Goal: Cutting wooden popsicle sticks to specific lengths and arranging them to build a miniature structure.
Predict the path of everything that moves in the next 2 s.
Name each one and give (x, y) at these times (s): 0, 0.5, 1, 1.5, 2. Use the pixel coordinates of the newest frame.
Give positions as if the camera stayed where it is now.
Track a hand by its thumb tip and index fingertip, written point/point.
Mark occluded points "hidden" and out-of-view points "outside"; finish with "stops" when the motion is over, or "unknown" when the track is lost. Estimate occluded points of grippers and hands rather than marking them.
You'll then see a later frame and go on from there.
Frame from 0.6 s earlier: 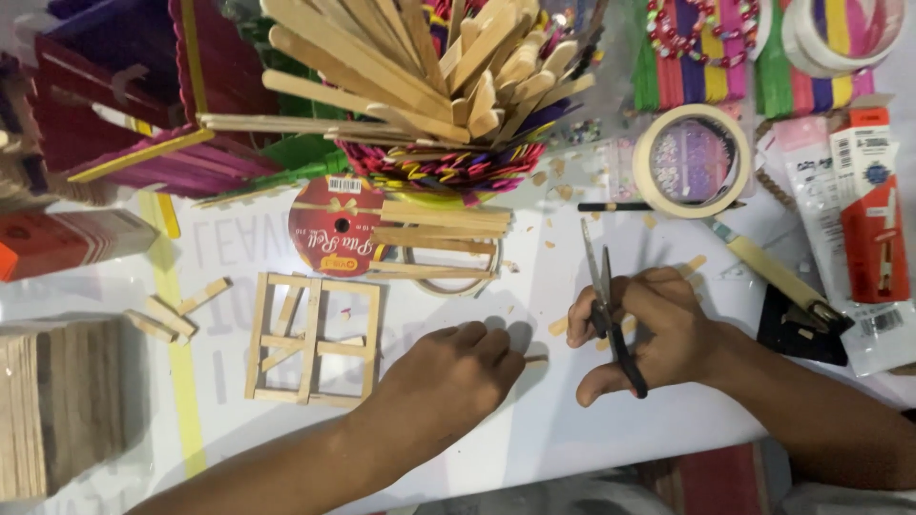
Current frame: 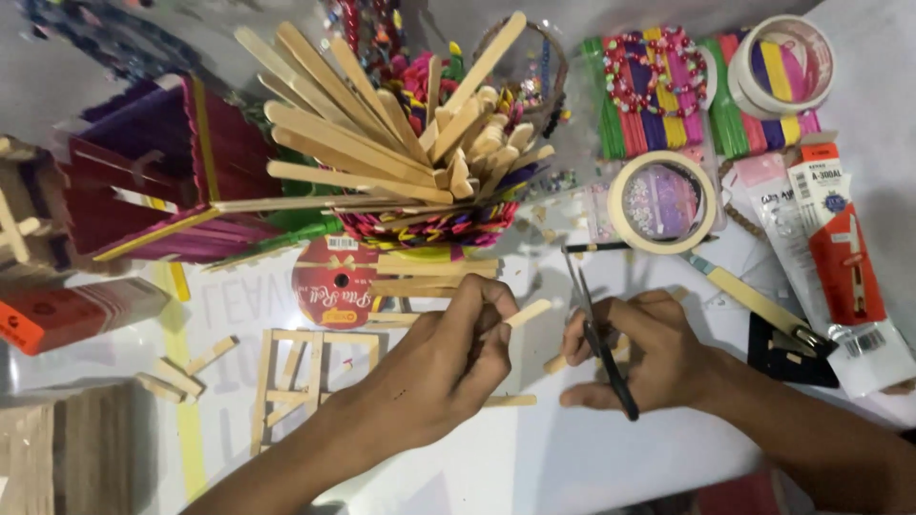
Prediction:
black-handled scissors: (598, 338) (578, 357) (568, 358) stops
left hand: (506, 338)/(511, 323) (513, 334)/(541, 321) (510, 331)/(534, 325) stops
right hand: (565, 406)/(576, 350) (567, 460)/(559, 359) (552, 457)/(560, 367) stops

